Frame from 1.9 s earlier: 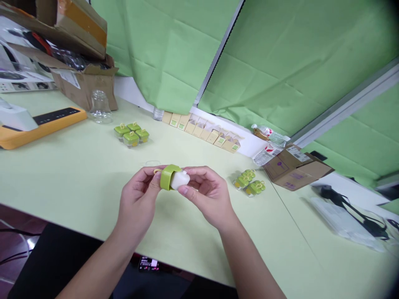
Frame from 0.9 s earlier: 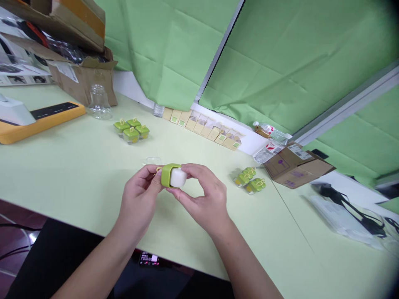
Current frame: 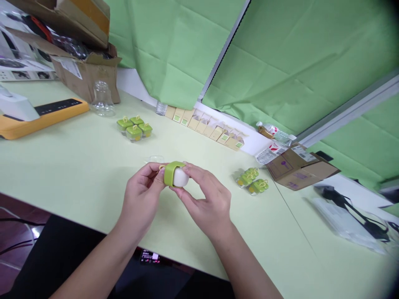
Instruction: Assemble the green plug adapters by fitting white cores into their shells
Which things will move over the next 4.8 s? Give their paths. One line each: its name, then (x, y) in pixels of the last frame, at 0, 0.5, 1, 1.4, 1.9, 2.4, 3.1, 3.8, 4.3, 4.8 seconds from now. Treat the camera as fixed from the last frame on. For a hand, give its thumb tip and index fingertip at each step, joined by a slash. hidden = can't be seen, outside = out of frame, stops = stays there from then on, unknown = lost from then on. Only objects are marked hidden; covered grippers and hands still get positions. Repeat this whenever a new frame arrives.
green shell with yellow loop: (171, 174) (173, 171) (175, 170) (177, 171) (175, 171) (182, 177) (191, 172) (171, 183) (174, 184) (175, 185)
clear plastic cup: (156, 160) (156, 160) (156, 160) (156, 160) hidden hidden (167, 174) hidden hidden hidden
left hand: (169, 169)/(169, 170) (168, 165)/(175, 166) (169, 165)/(176, 167) (172, 167)/(177, 168) (170, 167)/(167, 160) (178, 184)/(173, 160) (169, 180)/(170, 161) (177, 189)/(178, 170) (176, 192)/(178, 179) (176, 193)/(177, 180)
right hand: (178, 188)/(181, 169) (183, 186)/(185, 166) (182, 182)/(190, 165) (181, 184)/(186, 165) (183, 177)/(179, 170) (185, 171)/(182, 172) (194, 164)/(191, 166) (175, 179)/(169, 172) (179, 179)/(171, 175) (179, 180)/(169, 178)

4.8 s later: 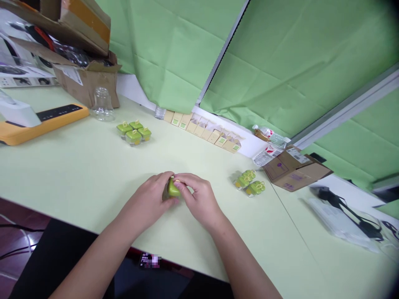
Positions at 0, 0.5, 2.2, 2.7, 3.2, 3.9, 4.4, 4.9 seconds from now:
green shell with yellow loop: (175, 189) (175, 188) hidden (250, 188) (250, 188) stops
clear plastic cup: hidden (173, 196) hidden (249, 193) (249, 193) (245, 191) stops
left hand: (175, 196)/(176, 184) (170, 195)/(176, 177) (174, 196)/(174, 180) (174, 196)/(174, 179) (174, 197)/(175, 181) (175, 198)/(175, 182) (174, 195)/(175, 193) (158, 183)/(159, 181)
right hand: (178, 183)/(169, 181) (170, 194)/(167, 183) unknown

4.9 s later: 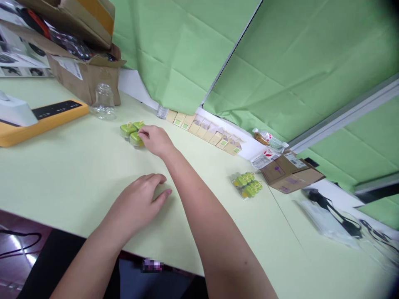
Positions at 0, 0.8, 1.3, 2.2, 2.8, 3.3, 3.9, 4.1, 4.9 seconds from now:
green plastic shell: (136, 138) (204, 178) (197, 180) (186, 187) (191, 193) (190, 205) (188, 195) stops
white plastic core: hidden (197, 179) (193, 186) (184, 196) (192, 202) (196, 212) (205, 184) (204, 182) hidden
clear plastic cup: (137, 144) (169, 185) (185, 177) stops
small yellow loop clip: hidden (209, 171) (196, 171) (189, 181) (183, 189) (179, 198) (176, 190) stops
left hand: (166, 189)/(166, 187) (170, 190)/(171, 172) (174, 187)/(173, 181) (179, 197)/(190, 182) (189, 206)/(197, 185) (192, 212)/(197, 192) (190, 207)/(189, 182) (191, 206)/(189, 182) (190, 203)/(190, 181)
right hand: (141, 132)/(139, 138) (207, 171)/(202, 175) (195, 182)/(193, 173) (183, 195)/(179, 187) (189, 201)/(179, 187) (193, 213)/(180, 198) (198, 184)/(204, 187) (199, 184)/(204, 188) (197, 191)/(192, 191)

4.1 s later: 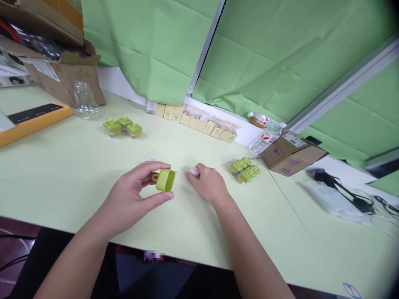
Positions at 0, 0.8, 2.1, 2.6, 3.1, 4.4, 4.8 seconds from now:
green plastic shell: (165, 180) (166, 179) (155, 167) (159, 171) (164, 174) (168, 177) (170, 176)
small yellow loop clip: (155, 177) (156, 176) (187, 163) (187, 162) (179, 170) hidden (162, 171)
left hand: (171, 192)/(170, 169) (172, 189)/(171, 168) (164, 176)/(155, 157) (166, 179)/(159, 160) (168, 183)/(166, 164) (167, 184)/(171, 165) (161, 178)/(161, 171)
right hand: (189, 173)/(196, 177) (178, 176)/(174, 177) (191, 166)/(193, 168) (187, 163)/(187, 161) (177, 173)/(177, 169) (168, 180)/(164, 174) (167, 181)/(168, 178)

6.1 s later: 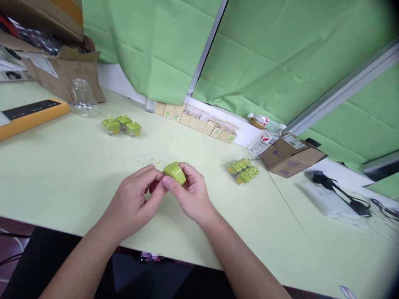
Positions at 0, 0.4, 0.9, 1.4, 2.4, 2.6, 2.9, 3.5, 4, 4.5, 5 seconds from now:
green plastic shell: (175, 174) (176, 172) (170, 171) (165, 174) (166, 179) (168, 179) (165, 179) (167, 173) (164, 184) (167, 188) (173, 182)
left hand: (163, 183)/(162, 192) (161, 181)/(159, 192) (159, 177)/(165, 175) (159, 178)/(167, 174) (164, 186)/(178, 165) (164, 186)/(179, 164) (164, 186)/(176, 163) (162, 184)/(167, 162) (156, 178)/(159, 177) (159, 179)/(163, 180) (164, 174)/(173, 179)
right hand: (163, 179)/(168, 178) (166, 175)/(169, 175) (161, 182)/(168, 172) (170, 180)/(164, 175) (168, 179)/(164, 182) (170, 179)/(165, 182) (172, 179)/(167, 179) (172, 173)/(172, 173) (168, 184)/(167, 173) (163, 189)/(171, 179) (169, 182)/(175, 172)

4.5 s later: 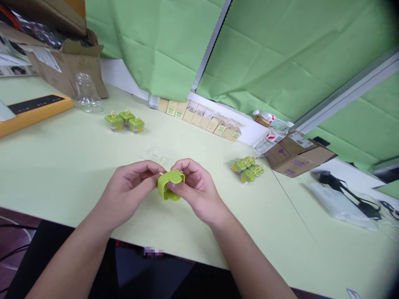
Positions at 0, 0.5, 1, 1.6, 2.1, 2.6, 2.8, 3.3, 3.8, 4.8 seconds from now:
green plastic shell: (171, 185) (177, 179) (154, 163) (153, 161) (157, 163) (166, 168) (165, 168) stops
white plastic core: hidden hidden (192, 170) (186, 165) (185, 163) (186, 163) (182, 166) (176, 169) (173, 170) (171, 171)
left hand: (162, 175)/(166, 177) (168, 171)/(177, 176) (150, 158)/(153, 160) (151, 158)/(155, 158) (154, 158)/(157, 161) (158, 162)/(158, 166) (157, 162)/(158, 165) (155, 162)/(155, 168) (155, 162)/(156, 166) (157, 164)/(156, 170)
right hand: (167, 185)/(175, 175) (174, 179)/(179, 168) (192, 172)/(185, 165) (191, 167)/(187, 156) (190, 168)/(189, 156) (190, 170)/(191, 156) (184, 175)/(187, 160) (175, 179)/(180, 162) (171, 180)/(178, 164) (168, 184)/(167, 164)

